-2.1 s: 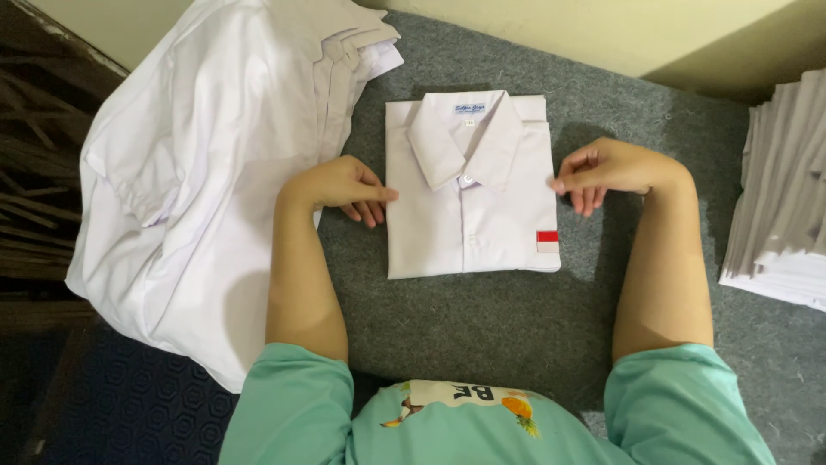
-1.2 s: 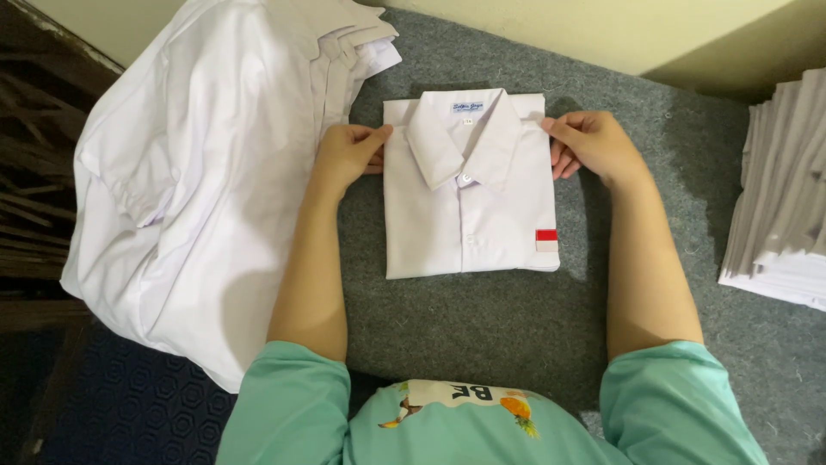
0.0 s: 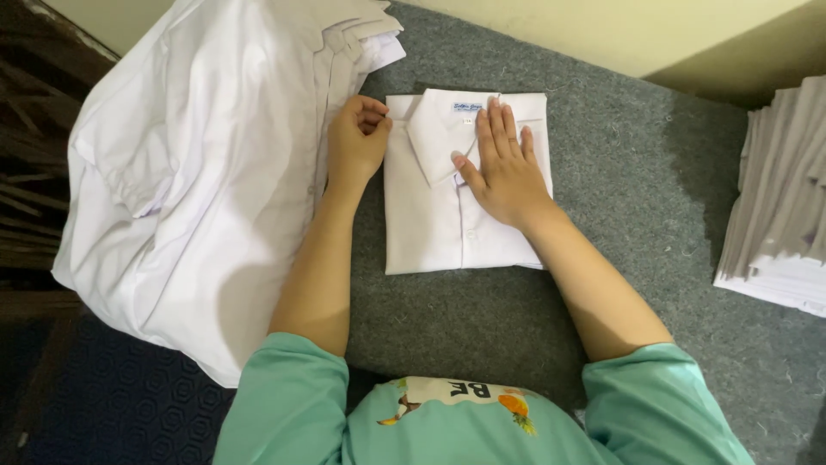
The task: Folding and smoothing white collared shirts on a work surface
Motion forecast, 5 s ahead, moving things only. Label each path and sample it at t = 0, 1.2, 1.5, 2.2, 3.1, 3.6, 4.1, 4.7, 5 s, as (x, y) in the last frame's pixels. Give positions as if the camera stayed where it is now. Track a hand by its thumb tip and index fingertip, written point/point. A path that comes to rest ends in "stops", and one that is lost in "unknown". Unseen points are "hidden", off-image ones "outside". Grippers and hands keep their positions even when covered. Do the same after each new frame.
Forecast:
folded white shirt with red flag patch: (466, 185) (469, 195) (473, 202) (472, 201) (479, 218) (478, 215) (480, 221) (487, 251) (490, 253)
left hand: (386, 123)/(384, 114) (423, 131)/(430, 113) (424, 141)/(431, 113) (396, 256)/(382, 250) (393, 268)/(385, 265) (390, 267)/(385, 269) (399, 266)/(389, 269) (403, 286)/(392, 291) (486, 295)/(482, 270)
right hand: (456, 156)/(482, 116) (452, 175)/(476, 114) (387, 315)/(378, 262) (548, 254)/(559, 246) (564, 264)/(561, 255) (557, 262)/(554, 256) (560, 273)/(558, 266) (568, 305)/(564, 302) (597, 267)/(588, 264)

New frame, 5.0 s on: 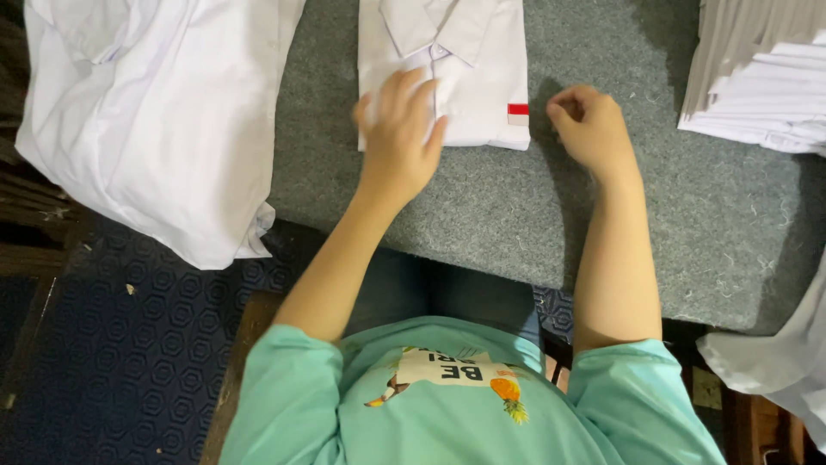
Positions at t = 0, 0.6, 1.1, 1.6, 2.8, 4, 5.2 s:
left hand: (443, 117)/(436, 87) (485, 134)/(478, 83) (501, 131)/(506, 91) (497, 132)/(506, 92) (483, 31)/outside (367, 14)/(359, 11) (387, 9)/(386, 4)
right hand: (555, 108)/(548, 110) (525, 111)/(536, 117) (513, 143)/(516, 147) (513, 150)/(530, 156) (468, 84)/(494, 37) (449, 76)/(454, 30) (461, 63)/(472, 18)

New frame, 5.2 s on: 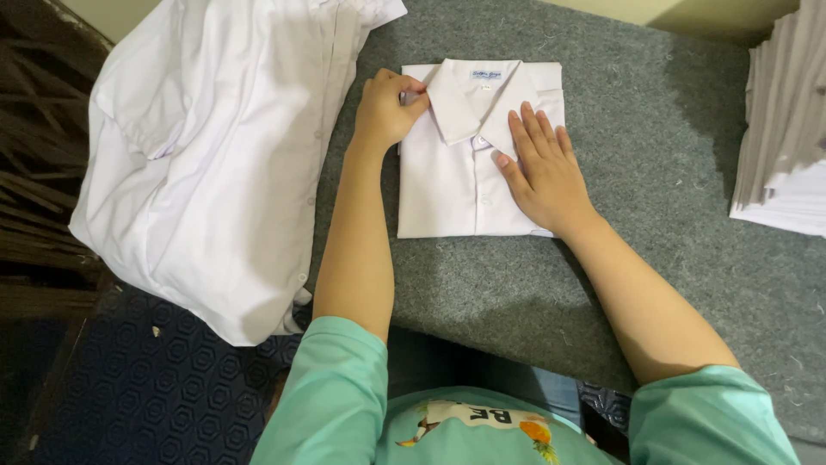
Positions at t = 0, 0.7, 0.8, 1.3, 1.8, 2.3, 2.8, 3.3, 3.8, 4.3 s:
left hand: (425, 97)/(424, 91) (416, 85)/(427, 85) (415, 82)/(427, 83) (412, 87)/(420, 70) (397, 71)/(390, 72) (410, 93)/(400, 109) (415, 108)/(418, 117) (408, 137)/(407, 143) (408, 143)/(408, 148) (418, 127)/(411, 134)
right hand: (501, 159)/(512, 114) (500, 159)/(511, 114) (499, 159)/(511, 115) (500, 160)/(511, 115) (518, 143)/(531, 102) (551, 126)/(575, 92) (583, 110)/(584, 135) (574, 157)/(576, 169) (578, 160)/(576, 170) (582, 123)/(581, 144)

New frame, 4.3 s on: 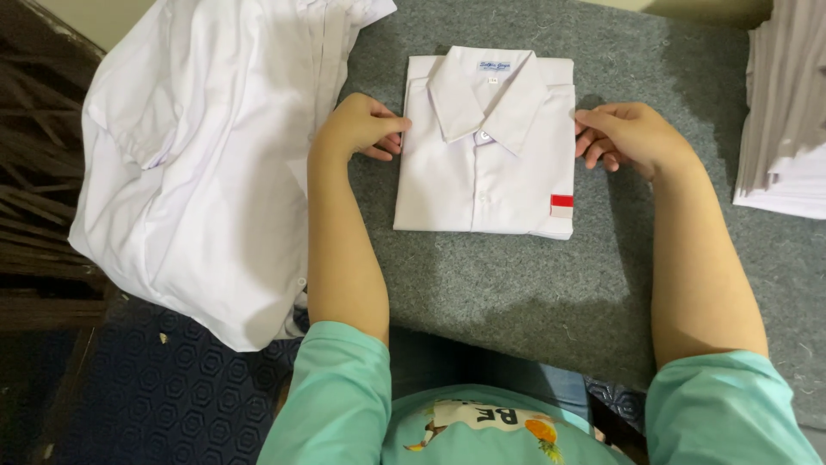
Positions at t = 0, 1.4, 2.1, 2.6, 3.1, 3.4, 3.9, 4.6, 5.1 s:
folded white shirt with red flag patch: (488, 146) (485, 148) (486, 144) (485, 144) (486, 144) (485, 145) (484, 145) (475, 153) (470, 153)
left hand: (410, 125)/(403, 132) (401, 158)/(398, 163) (414, 86)/(411, 91) (411, 77)/(409, 67) (409, 76)/(402, 72) (408, 98)/(401, 85) (407, 107)/(398, 91) (407, 107)/(401, 92) (407, 95)/(399, 89)
right hand: (576, 115)/(576, 136) (569, 162)/(580, 170) (569, 103)/(573, 117) (571, 88)/(568, 104) (572, 91)/(575, 101) (571, 94)/(575, 102) (574, 97)/(581, 85) (399, 276)/(380, 235) (392, 275)/(386, 212)

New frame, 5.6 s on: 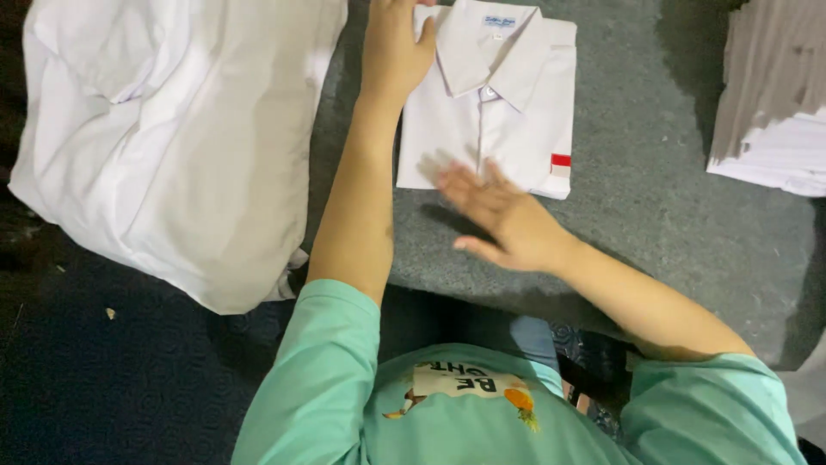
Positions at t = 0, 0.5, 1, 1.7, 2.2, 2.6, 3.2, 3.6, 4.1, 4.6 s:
folded white shirt with red flag patch: (489, 102) (493, 107) (498, 104) (494, 101) (670, 224) (783, 275) (803, 273) (801, 273) (779, 275) (779, 275)
left hand: (429, 18)/(428, 8) (530, 91)/(528, 47) (437, 66)/(410, 50) (430, 57)/(407, 77) (594, 183)/(574, 166) (719, 245)/(711, 206) (742, 266)/(768, 218) (742, 289)/(767, 220) (530, 223)/(534, 193) (195, 151)/(177, 122)
right hand: (457, 245)/(439, 184) (505, 205)/(504, 150) (565, 125)/(582, 104) (549, 103)/(579, 97) (741, 227)/(760, 215) outside outside (813, 239)/outside (737, 189)/(783, 144) (260, 189)/(278, 134)

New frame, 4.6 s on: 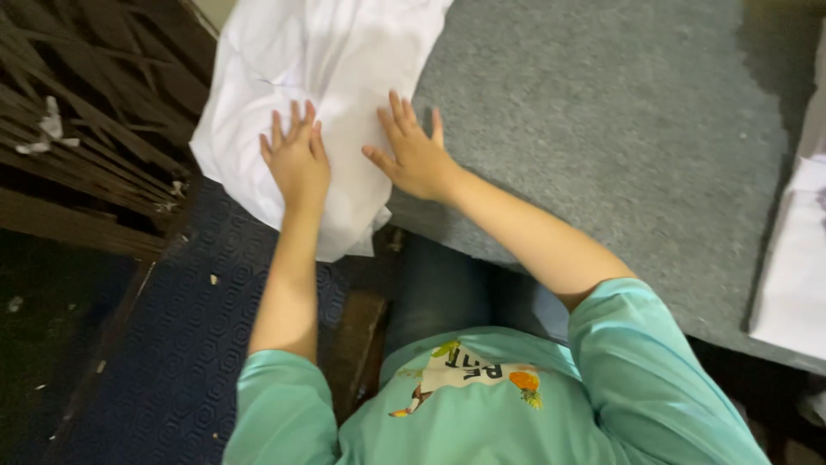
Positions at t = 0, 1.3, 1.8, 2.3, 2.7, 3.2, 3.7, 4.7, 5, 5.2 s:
loose white collared shirt: (323, 97) (551, 172) (630, 11) (581, 109) (556, 130) (569, 144) (566, 105) outside (569, 61) (564, 98)
left hand: (318, 125)/(309, 103) (519, 42)/(496, 62) outside/(468, 36) (435, 104)/(426, 103) (369, 135)/(362, 81) (413, 104)/(417, 90) (396, 89)/(349, 72) outside (339, 46)/(390, 77) (398, 190)/(402, 187)
right hand: (364, 151)/(381, 114) (622, 194)/(625, 163) (635, 147)/(729, 16) (674, 248)/(672, 241) (670, 282)/(667, 247) (746, 336)/(740, 333) outside outside (819, 183)/outside (748, 228)/(775, 204)

